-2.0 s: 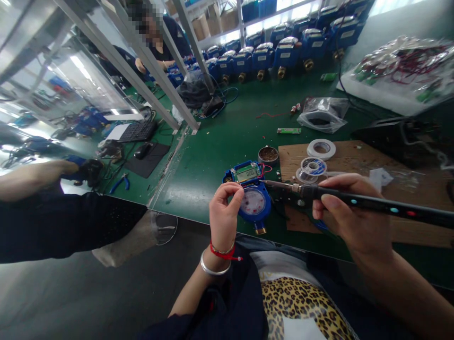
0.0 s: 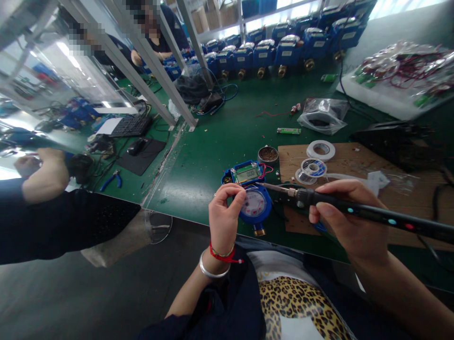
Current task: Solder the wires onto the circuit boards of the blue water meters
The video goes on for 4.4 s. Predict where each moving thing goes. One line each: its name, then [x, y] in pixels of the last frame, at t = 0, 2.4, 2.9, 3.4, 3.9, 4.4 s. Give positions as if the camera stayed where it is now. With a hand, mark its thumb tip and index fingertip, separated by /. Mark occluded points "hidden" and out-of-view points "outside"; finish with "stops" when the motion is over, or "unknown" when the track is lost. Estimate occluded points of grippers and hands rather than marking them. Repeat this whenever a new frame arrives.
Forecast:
black soldering iron: [362, 212] [414, 120] stops
left hand: [244, 192]/[244, 195] [242, 196]/[243, 197] [245, 199]/[245, 201] [246, 203]/[249, 200] [236, 197]/[244, 193] [248, 199]/[250, 198]
right hand: [313, 205]/[319, 194] [408, 135]/[411, 137] [256, 194]/[255, 196] [264, 197]/[256, 192] [263, 204]/[264, 186] [264, 204]/[263, 183]

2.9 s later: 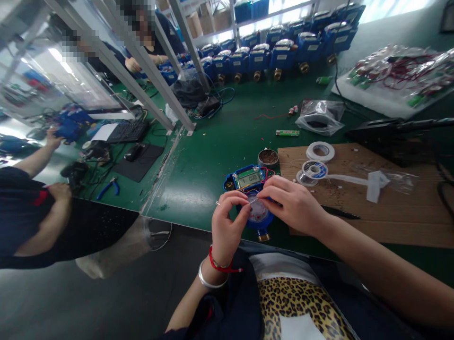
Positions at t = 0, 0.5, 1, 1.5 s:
left hand: [249, 205]/[249, 207] [250, 209]/[253, 205] [239, 202]/[247, 198] [251, 205]/[253, 204]
right hand: [260, 200]/[258, 201] [268, 201]/[260, 197] [267, 209]/[268, 190] [268, 208]/[266, 188]

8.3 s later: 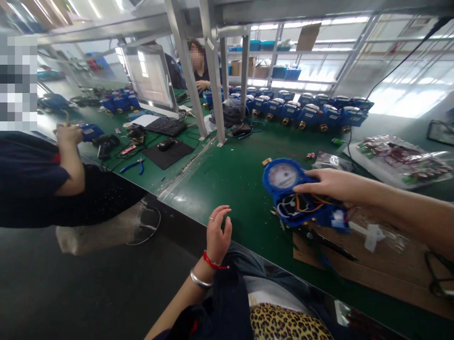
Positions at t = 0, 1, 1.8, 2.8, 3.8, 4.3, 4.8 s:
blue water meter with open wiring: [297, 194] [253, 212] [259, 217] [265, 217] stops
left hand: [227, 218]/[231, 211] [241, 203]/[239, 200] [247, 188]/[249, 191] [266, 187]/[264, 180] [265, 198]/[267, 198] stops
right hand: [291, 182]/[295, 180] [285, 198]/[277, 193] [282, 205]/[275, 201] [280, 188]/[277, 179] [280, 187]/[275, 184] stops

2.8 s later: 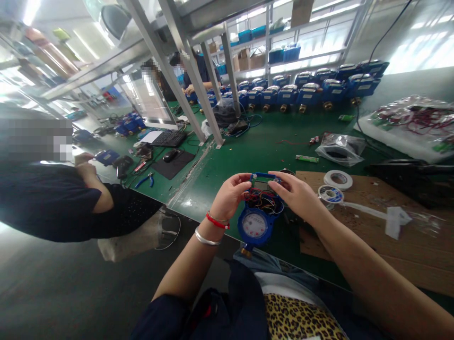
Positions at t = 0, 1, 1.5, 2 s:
left hand: [254, 183]/[254, 177] [256, 195]/[259, 195] stops

